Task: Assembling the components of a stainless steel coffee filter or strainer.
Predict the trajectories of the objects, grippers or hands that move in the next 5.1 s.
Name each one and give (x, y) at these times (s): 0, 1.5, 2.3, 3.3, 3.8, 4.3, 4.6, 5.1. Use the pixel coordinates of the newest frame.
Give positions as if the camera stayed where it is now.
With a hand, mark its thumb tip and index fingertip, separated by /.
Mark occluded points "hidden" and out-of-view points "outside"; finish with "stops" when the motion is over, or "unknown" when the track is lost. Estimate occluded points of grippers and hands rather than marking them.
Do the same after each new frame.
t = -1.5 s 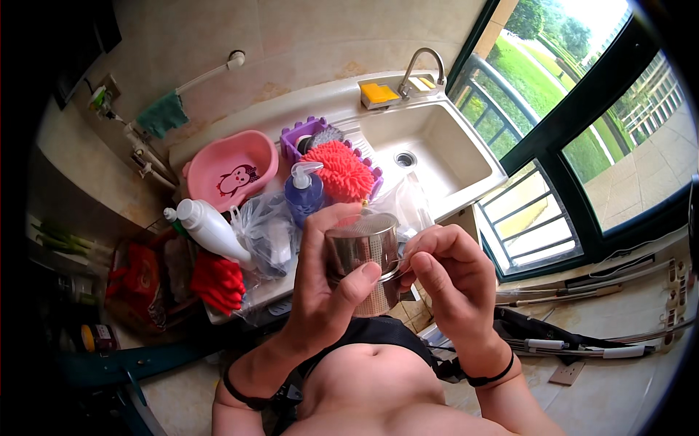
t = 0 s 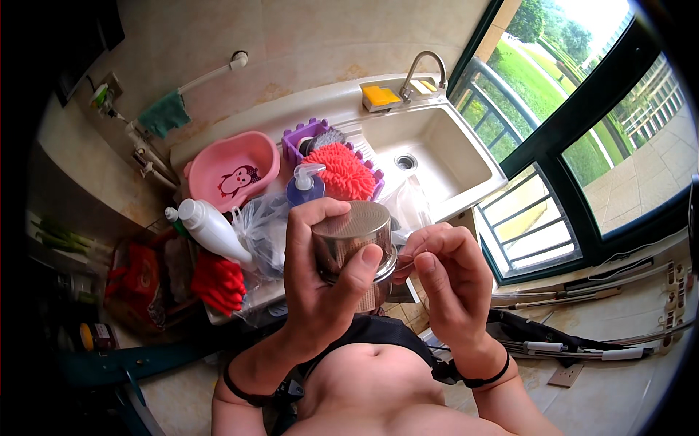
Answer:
two-part perforated stainless steel strainer: (354, 251) (366, 261) (367, 252) (367, 249) (372, 251) (384, 254) (388, 267) (377, 287)
thin metal wire pin: (405, 258) (414, 268) (412, 257) (416, 254) (412, 256) (420, 258) (425, 259) (415, 265)
left hand: (372, 249)/(340, 202) (392, 272)/(347, 209) (408, 286)/(362, 201) (393, 245)/(348, 188) (403, 250)/(351, 186) (400, 261)/(361, 189) (408, 283)/(375, 201) (403, 290)/(367, 192)
right hand: (418, 260)/(415, 250) (430, 263)/(432, 252) (426, 255)/(423, 249) (439, 244)/(430, 247) (420, 252)/(424, 246) (431, 241)/(428, 242) (438, 251)/(435, 248) (427, 261)/(424, 256)

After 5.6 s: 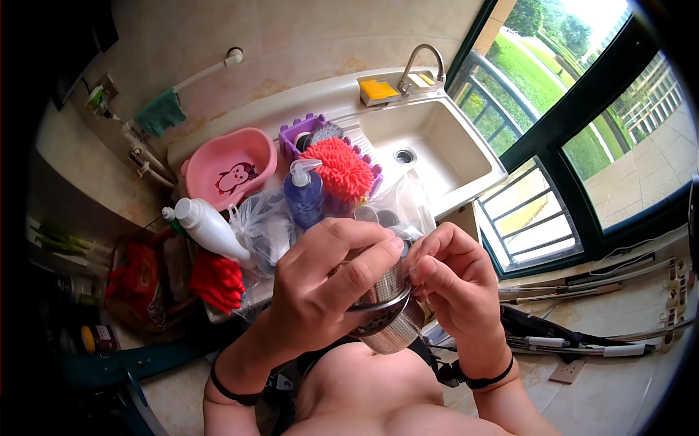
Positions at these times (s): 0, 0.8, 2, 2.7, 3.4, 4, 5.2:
two-part perforated stainless steel strainer: (384, 300) (384, 309) (388, 315) (381, 308) (382, 270) (377, 276) (397, 308)
left hand: (394, 291)/(403, 243) (382, 288)/(397, 262) (388, 296)/(402, 285) (378, 293)/(398, 287) (387, 278)/(387, 266) (388, 298)/(394, 287) (384, 314)/(395, 320)
right hand: (427, 260)/(424, 254) (421, 274)/(422, 264) (409, 284)/(417, 279) (407, 279)/(419, 280) (403, 263)/(408, 266) (400, 270)/(408, 266) (413, 284)/(414, 275)

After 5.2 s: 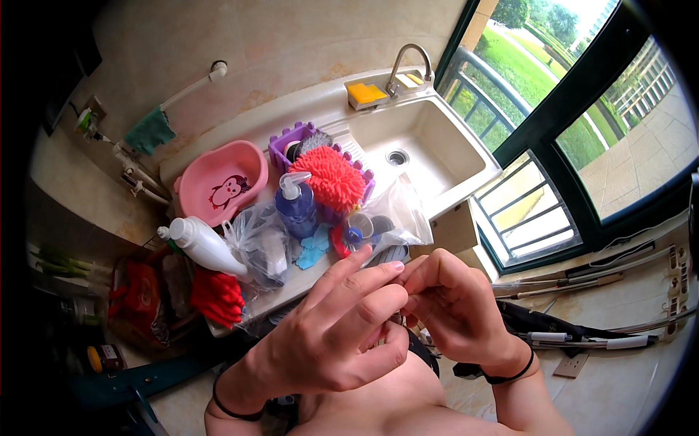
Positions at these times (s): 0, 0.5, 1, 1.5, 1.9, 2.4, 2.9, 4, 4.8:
two-part perforated stainless steel strainer: (391, 322) (383, 322) (371, 301) (367, 291) (350, 290) (345, 287) (340, 279) (366, 258) (357, 235)
thin metal wire pin: hidden hidden hidden (412, 275) (398, 287) hidden hidden hidden hidden
left hand: (379, 328)/(389, 334) (377, 327)/(394, 342) (386, 349)/(353, 226) (389, 348)/(354, 224) (340, 290)/(329, 215) (345, 305)/(333, 226) (344, 299)/(324, 211) (371, 310)/(351, 267) (369, 269)/(370, 238)
right hand: (407, 296)/(407, 288) (404, 304)/(401, 296) (427, 276)/(431, 268) (426, 275)/(423, 265) (406, 291)/(409, 280) (423, 305)/(420, 260) (379, 307)/(381, 271) (409, 272)/(413, 272) (400, 256)/(398, 251)

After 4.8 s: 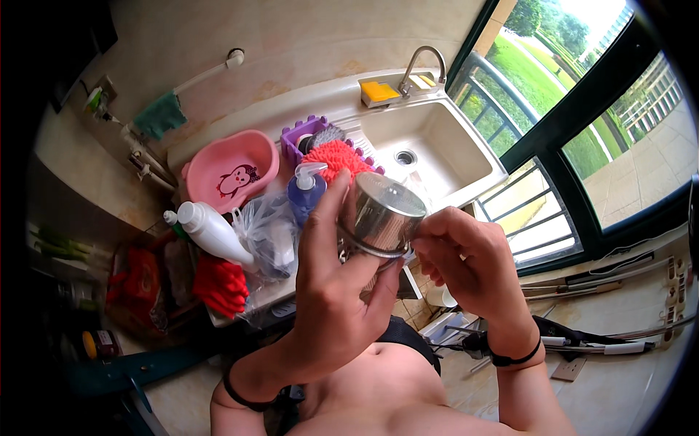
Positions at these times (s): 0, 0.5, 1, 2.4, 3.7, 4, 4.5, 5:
two-part perforated stainless steel strainer: (379, 226) (386, 212) (395, 213) (392, 198) (381, 200) (384, 197) (386, 194) (387, 192)
left hand: (389, 260)/(391, 229) (385, 244)/(386, 219) (389, 245)/(400, 215) (384, 235)/(391, 208) (391, 232)/(357, 158) (391, 230)/(354, 160) (414, 237)/(347, 155) (396, 237)/(392, 207)
right hand: (419, 248)/(418, 243) (427, 228)/(426, 225) (436, 240)/(431, 234) (430, 224)/(425, 218) (433, 212)/(422, 203) (429, 217)/(427, 210) (432, 212)/(435, 214) (422, 223)/(432, 223)

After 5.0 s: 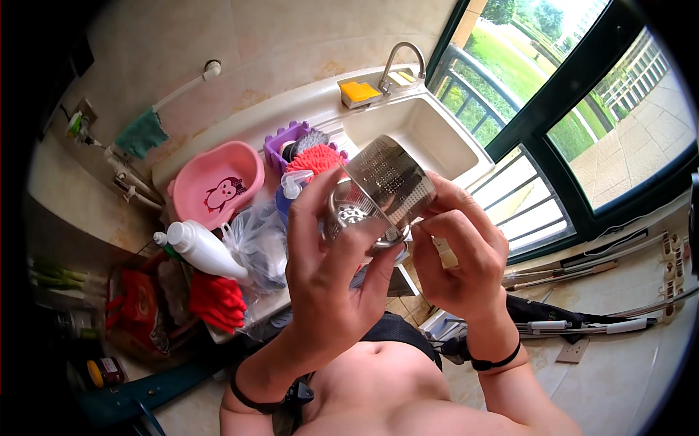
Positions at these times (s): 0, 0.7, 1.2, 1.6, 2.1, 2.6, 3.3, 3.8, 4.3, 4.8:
two-part perforated stainless steel strainer: (377, 196) (373, 194) (375, 193) (375, 192) (371, 192) (367, 195) (374, 219) (375, 228) (379, 211) (371, 211)
left hand: (390, 241)/(384, 213) (389, 241)/(392, 212) (385, 240)/(394, 204) (380, 244)/(388, 211) (387, 235)/(391, 188) (387, 227)/(379, 192) (382, 251)/(375, 235) (387, 253)/(390, 226) (397, 249)/(399, 221) (387, 243)/(396, 211)
right hand: (415, 224)/(425, 224) (420, 223)/(417, 198) (419, 225)/(418, 207) (418, 230)/(416, 204) (421, 228)/(410, 202) (412, 229)/(404, 209) (416, 255)/(404, 237) (422, 270)/(410, 256) (413, 238)/(411, 224) (404, 237)/(411, 228)

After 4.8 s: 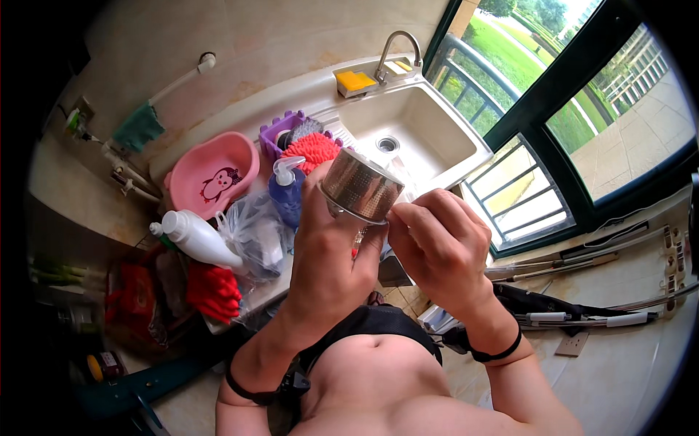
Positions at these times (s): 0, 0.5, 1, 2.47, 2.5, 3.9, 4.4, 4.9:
two-part perforated stainless steel strainer: (359, 194) (341, 191) (324, 193) (303, 203) (307, 202) (319, 203) (309, 199) (326, 202)
left hand: (376, 228)/(384, 194) (353, 223)/(369, 189) (348, 220)/(351, 191) (335, 223)/(328, 200) (337, 223)/(331, 204) (345, 227)/(343, 193) (329, 227)/(329, 189) (346, 232)/(329, 210)
right hand: (393, 221)/(399, 211) (372, 217)/(377, 211) (363, 206)/(368, 205) (343, 225)/(344, 211) (347, 225)/(347, 211) (354, 220)/(355, 212) (337, 220)/(338, 210) (355, 226)/(359, 210)

